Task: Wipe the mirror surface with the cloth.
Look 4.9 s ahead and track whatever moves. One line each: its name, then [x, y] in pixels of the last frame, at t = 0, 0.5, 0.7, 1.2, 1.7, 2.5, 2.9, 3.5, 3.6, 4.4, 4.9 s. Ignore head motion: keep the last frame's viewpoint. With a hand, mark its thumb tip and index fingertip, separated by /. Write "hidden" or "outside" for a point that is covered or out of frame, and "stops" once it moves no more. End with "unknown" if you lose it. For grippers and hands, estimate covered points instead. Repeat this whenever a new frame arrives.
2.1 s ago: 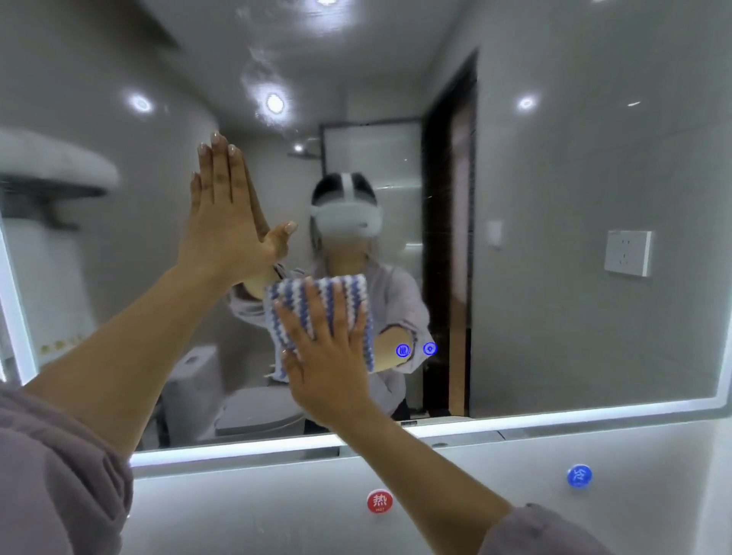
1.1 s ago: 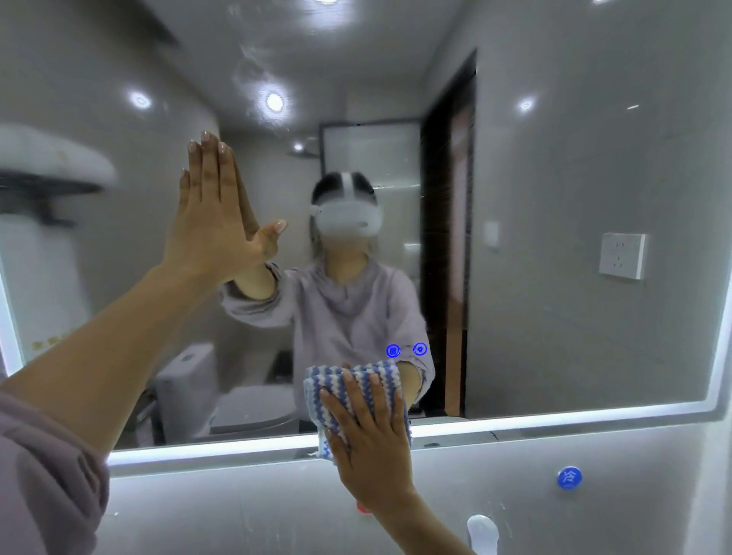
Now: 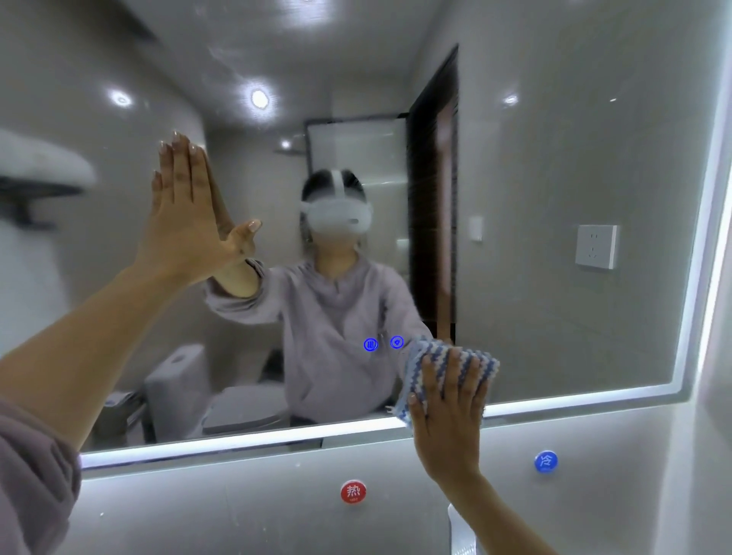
blue and white striped cloth: [447, 382] [343, 397] [360, 393] [477, 381] [465, 364] [456, 254] [458, 376] [463, 390] [466, 389] [529, 369] [554, 367]
left hand: [257, 218]/[190, 145] [258, 219]/[190, 144] [258, 220]/[190, 146] [260, 217]/[190, 148] [258, 218]/[190, 146] [258, 217]/[189, 144] [258, 216]/[191, 146] [306, 242]/[265, 181] [349, 260]/[313, 197] [484, 263]/[409, 206] [472, 274]/[408, 212]
right hand: [420, 388]/[440, 349] [317, 409]/[316, 367] [340, 402]/[336, 364] [460, 388]/[460, 348] [427, 363]/[430, 330] [419, 258]/[427, 216] [426, 385]/[427, 348] [437, 399]/[433, 358] [442, 402]/[437, 360] [512, 388]/[497, 353] [532, 379]/[525, 342]

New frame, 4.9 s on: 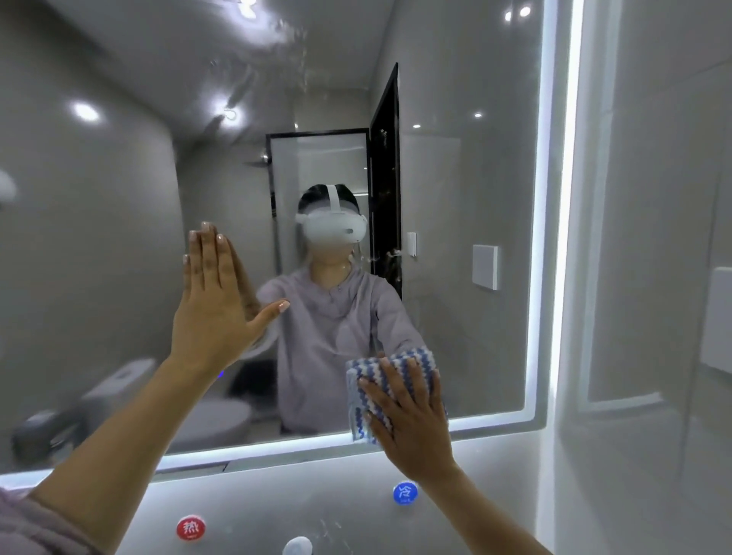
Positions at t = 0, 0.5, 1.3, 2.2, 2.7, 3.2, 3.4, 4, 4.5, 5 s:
blue and white striped cloth: [395, 395] [501, 384] [449, 393] [353, 413] [511, 405] [484, 398] [414, 394] [325, 403] [425, 396] [521, 371]
right hand: [372, 407]/[368, 369] [476, 391]/[479, 353] [421, 400]/[442, 359] [327, 434]/[327, 390] [481, 409]/[494, 371] [455, 396]/[484, 362] [378, 396]/[402, 356] [288, 420]/[301, 372] [393, 405]/[404, 365] [491, 369]/[510, 347]

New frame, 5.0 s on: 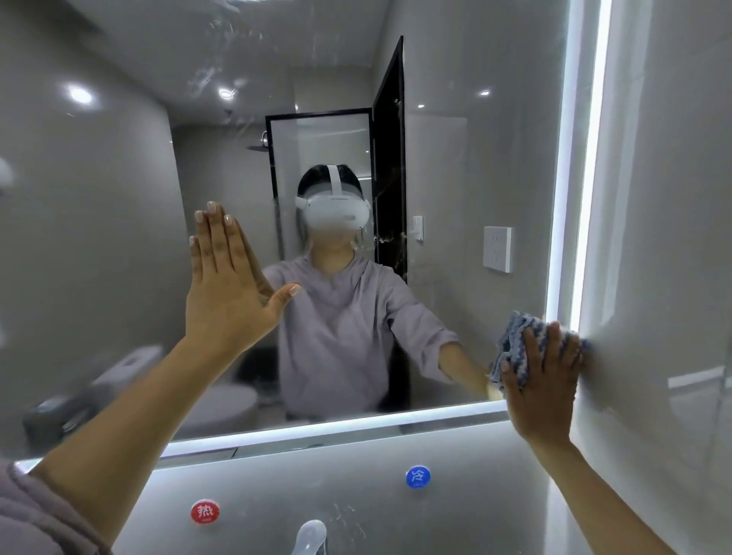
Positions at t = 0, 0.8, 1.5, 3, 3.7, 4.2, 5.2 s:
blue and white striped cloth: [538, 355] [363, 318] [414, 311] [373, 298] [395, 293] [488, 284] [450, 270]
right hand: [507, 353]/[525, 330] [322, 334]/[333, 286] [379, 330]/[386, 281] [333, 311]/[352, 260] [355, 314]/[369, 261] [445, 302]/[474, 249] [405, 277]/[440, 231]

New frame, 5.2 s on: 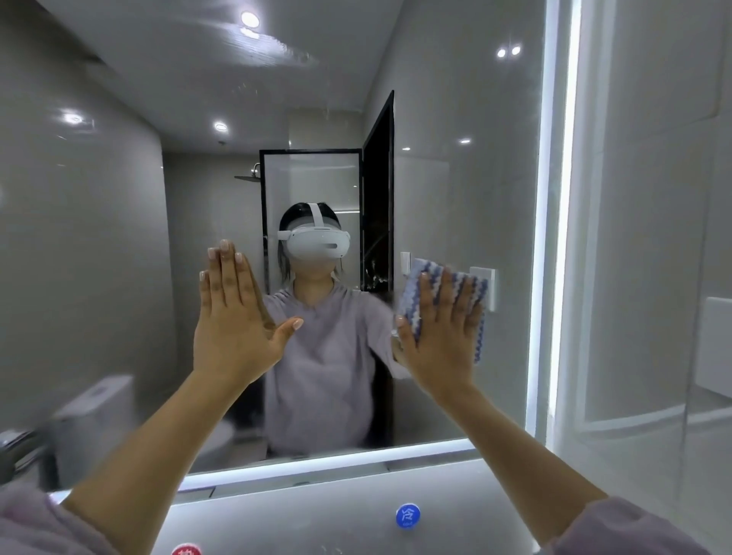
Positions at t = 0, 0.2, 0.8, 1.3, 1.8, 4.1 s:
blue and white striped cloth: [443, 309] [395, 308] [369, 307] [458, 299] [531, 302] [524, 291]
right hand: [400, 315]/[434, 273] [356, 316]/[379, 270] [332, 324]/[346, 278] [423, 313]/[442, 268] [504, 307]/[530, 274] [500, 291]/[532, 267]

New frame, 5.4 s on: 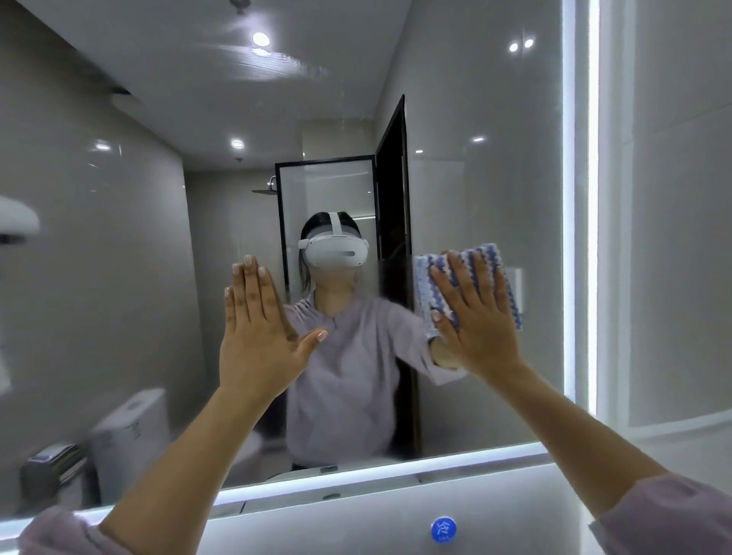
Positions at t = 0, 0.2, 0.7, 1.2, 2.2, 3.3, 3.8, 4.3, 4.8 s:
blue and white striped cloth: [468, 291] [516, 288] [547, 286] [370, 293] [545, 237] [351, 249] [436, 210] [548, 212] [549, 213]
left hand: [324, 326]/[258, 268] [322, 326]/[257, 269] [324, 325]/[258, 268] [326, 325]/[259, 268] [322, 324]/[257, 268] [323, 326]/[257, 268] [320, 326]/[256, 270] [321, 326]/[256, 271] [309, 258]/[247, 199]
right hand: [436, 304]/[440, 262] [484, 295]/[492, 255] [518, 284]/[547, 253] [335, 306]/[338, 261] [524, 234]/[542, 201] [319, 264]/[315, 221] [406, 222]/[405, 184] [526, 213]/[543, 177] [529, 214]/[542, 177]

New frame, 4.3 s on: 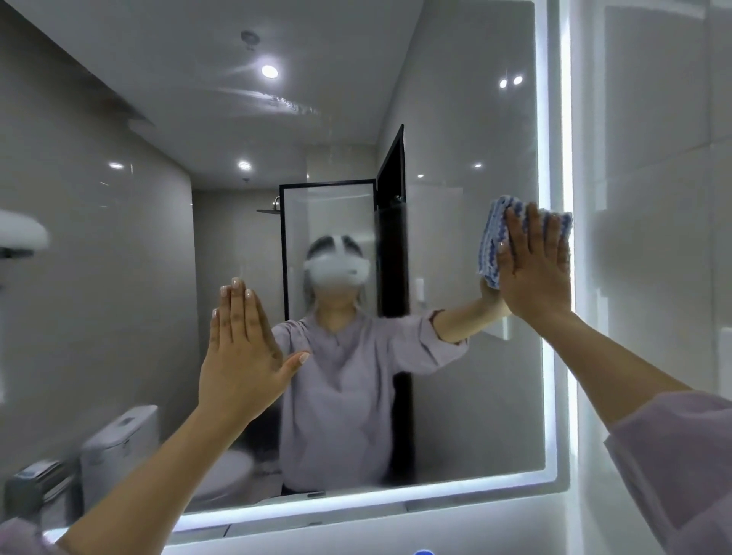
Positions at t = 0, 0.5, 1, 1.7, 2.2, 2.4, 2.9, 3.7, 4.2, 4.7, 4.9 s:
blue and white striped cloth: [525, 245] [525, 246] [493, 232] [338, 207] [429, 197] [476, 195] [534, 200] [488, 196] [350, 196] [315, 198] [363, 180]
left hand: [303, 350]/[243, 294] [293, 284]/[237, 228] [298, 285]/[242, 232] [296, 283]/[238, 229] [297, 284]/[240, 228] [296, 284]/[242, 228] [297, 283]/[240, 229] stops
right hand: [504, 246]/[520, 211] [505, 247]/[519, 211] [463, 225]/[484, 189] [308, 218]/[302, 178] [404, 202]/[407, 162] [449, 195]/[457, 158] [516, 197]/[532, 163] [463, 186]/[482, 152] [315, 205]/[319, 160] [292, 221]/[276, 183] [338, 193]/[329, 154]

